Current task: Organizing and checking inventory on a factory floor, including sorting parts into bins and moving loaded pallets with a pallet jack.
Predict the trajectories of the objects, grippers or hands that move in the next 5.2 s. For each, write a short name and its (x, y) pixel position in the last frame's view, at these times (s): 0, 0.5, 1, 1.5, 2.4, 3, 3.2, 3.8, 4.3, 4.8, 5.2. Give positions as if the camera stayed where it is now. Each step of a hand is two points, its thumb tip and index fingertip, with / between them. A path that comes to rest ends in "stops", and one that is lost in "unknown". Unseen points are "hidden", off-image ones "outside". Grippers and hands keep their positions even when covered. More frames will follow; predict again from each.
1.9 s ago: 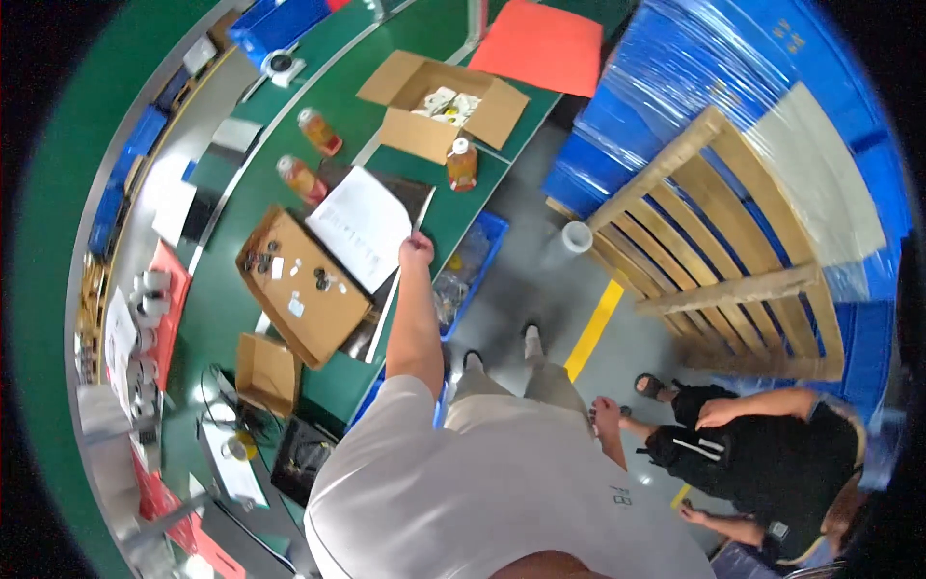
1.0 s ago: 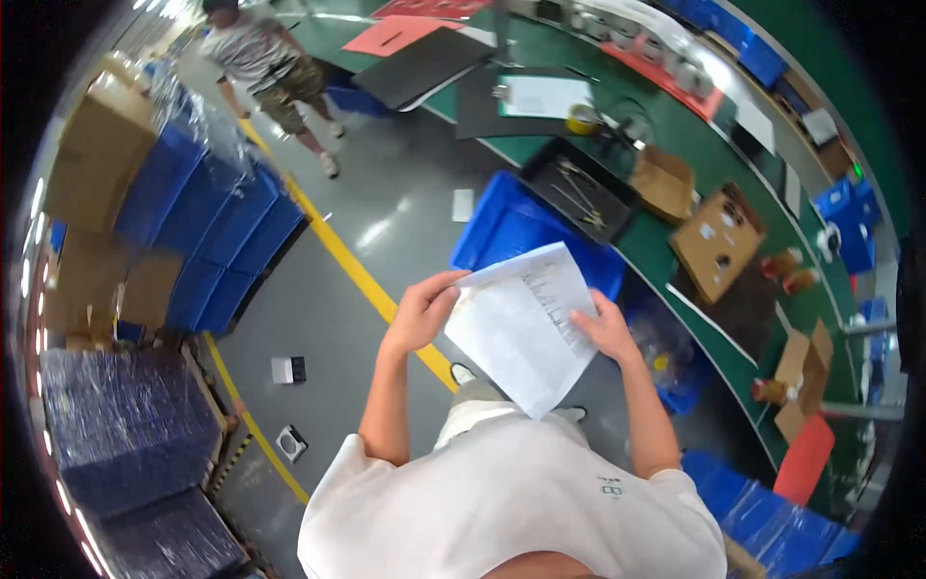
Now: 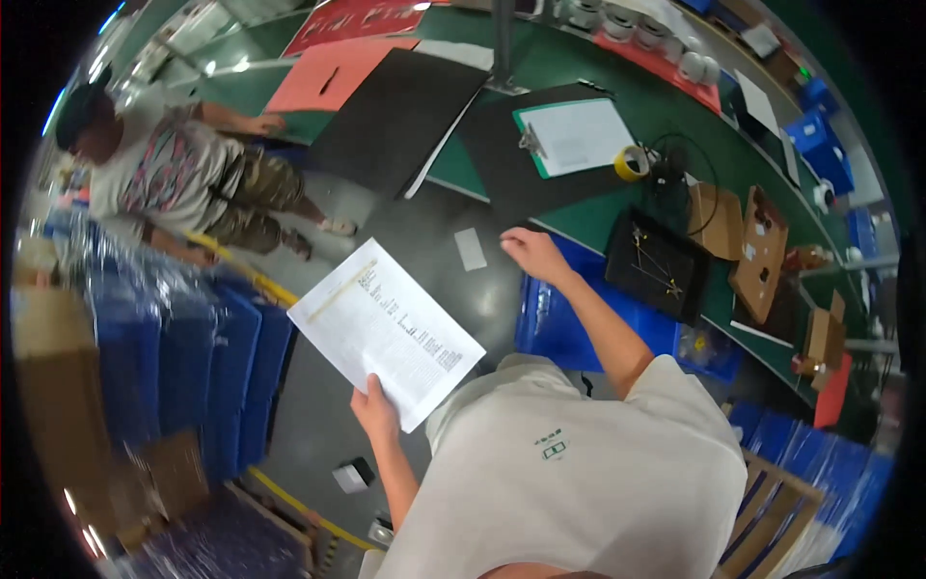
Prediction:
printed white paper sheets: (386, 333) (360, 232) (379, 209) (361, 196) (313, 179) (422, 126) (442, 138) (433, 134) (418, 134) stops
blue pen: (595, 85) (595, 85) hidden hidden (449, 73) (536, 74) (555, 127) (497, 166) (466, 135) (462, 141) (448, 145)
left hand: (374, 375)/(372, 368) (344, 272)/(349, 272) (388, 242)/(388, 246) (373, 231)/(375, 237) (312, 227)/(319, 223) (396, 161)/(400, 166) (419, 151)/(417, 157) (399, 140)/(396, 144) (381, 138)/(378, 140) (386, 138)/(377, 140) (389, 139)/(378, 140)
right hand: (508, 246)/(508, 240) (590, 117)/(592, 115) (586, 85)/(589, 84) (549, 75)/(548, 66) (438, 54)/(429, 56) (536, 78)/(536, 80) (553, 133)/(550, 130) (497, 175)/(498, 169) (466, 139)/(467, 134) (461, 146)/(460, 142) (442, 148)/(445, 143)

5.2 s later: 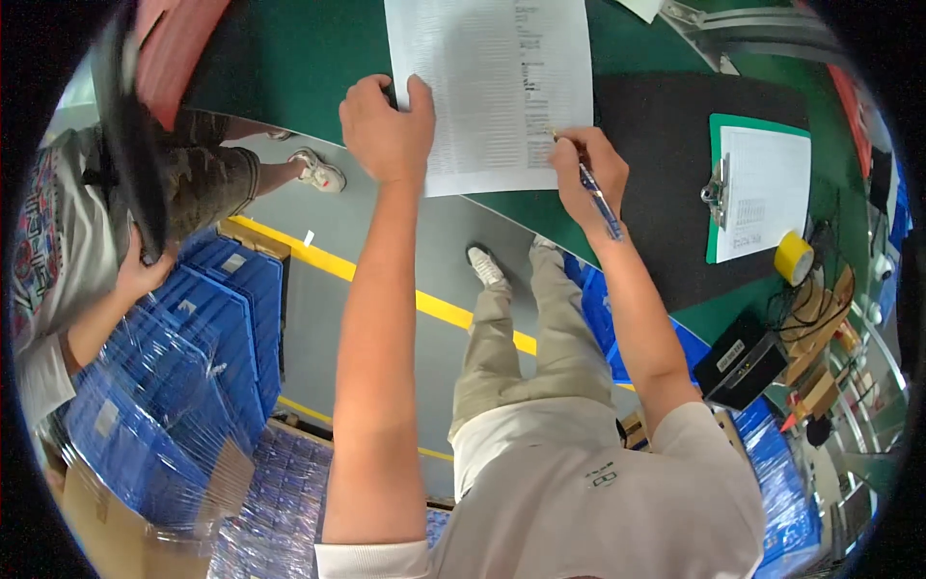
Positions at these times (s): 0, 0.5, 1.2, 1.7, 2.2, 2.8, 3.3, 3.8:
blue pen: (593, 191) (486, 210) (548, 202) (592, 191) stops
right hand: (557, 147)/(562, 134) (458, 184)/(457, 160) (541, 178)/(534, 161) (563, 148)/(566, 134) (561, 140)/(565, 139) stops

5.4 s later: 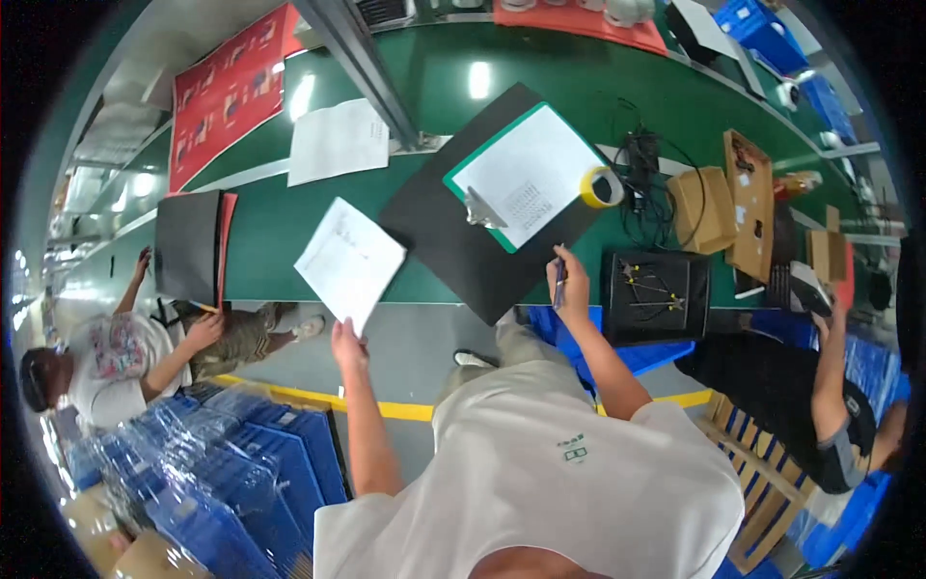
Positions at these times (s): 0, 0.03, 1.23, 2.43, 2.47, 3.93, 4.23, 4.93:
left hand: (346, 319)/(346, 317) (352, 321)/(351, 316) (317, 425)/(322, 421) (353, 487)/(360, 489) (349, 488)/(356, 490) (174, 400)/(179, 399) (158, 410)/(159, 405) (113, 477)/(117, 484)
right hand: (549, 266)/(555, 252) (548, 260)/(555, 245) (327, 331)/(323, 326) (94, 505)/(93, 505) (92, 500)/(91, 500) (150, 315)/(152, 312) (105, 372)/(106, 372) (129, 482)/(131, 482)

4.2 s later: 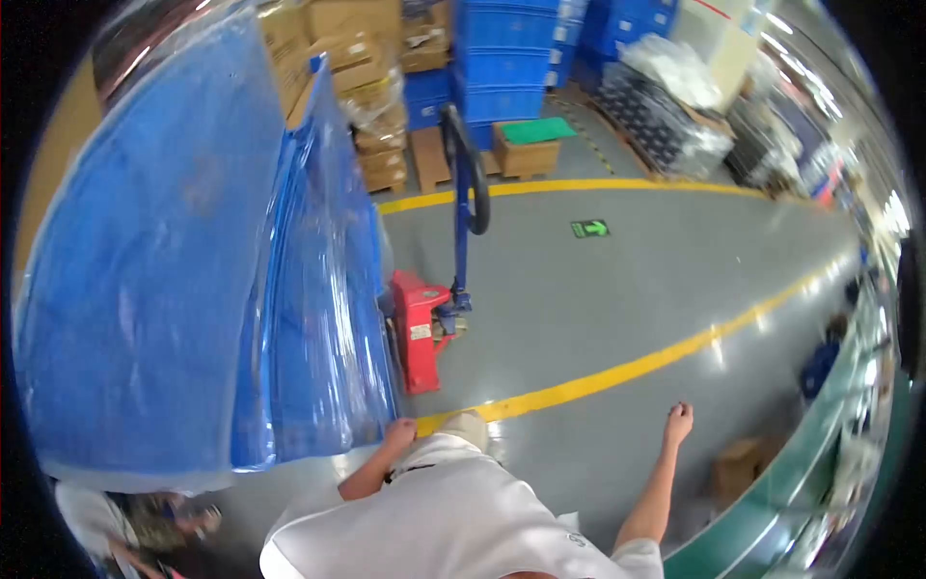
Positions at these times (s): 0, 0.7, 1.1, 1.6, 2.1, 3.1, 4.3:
red pallet jack with blue handle: (438, 308) (438, 308) (464, 295) (491, 290) (480, 288) (471, 302) (472, 268)
pallet of shrink-wrapped blue crates and cartons: (217, 289) (217, 289) (217, 289) (217, 289) (449, 171) (415, 204) (451, 104)
left hand: (419, 415)/(423, 422) (487, 154)/(455, 147) (449, 172)/(432, 189) (585, 205)/(582, 206) (625, 229)/(622, 242) (631, 219)/(632, 232) (588, 223)/(592, 236)
right hand: (670, 403)/(669, 402) (502, 158)/(497, 161) (394, 147)/(395, 149) (559, 168)/(553, 170) (606, 213)/(601, 214) (625, 211)/(612, 208) (567, 161)/(553, 155)

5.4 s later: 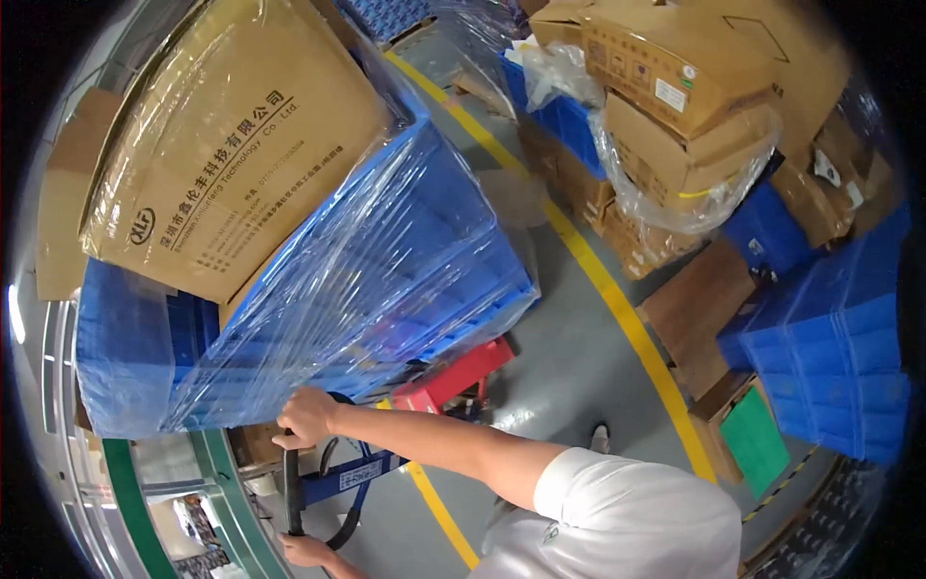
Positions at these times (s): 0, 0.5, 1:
left hand: (277, 532)/(284, 534) (269, 521)/(278, 523) (261, 519)/(273, 523)

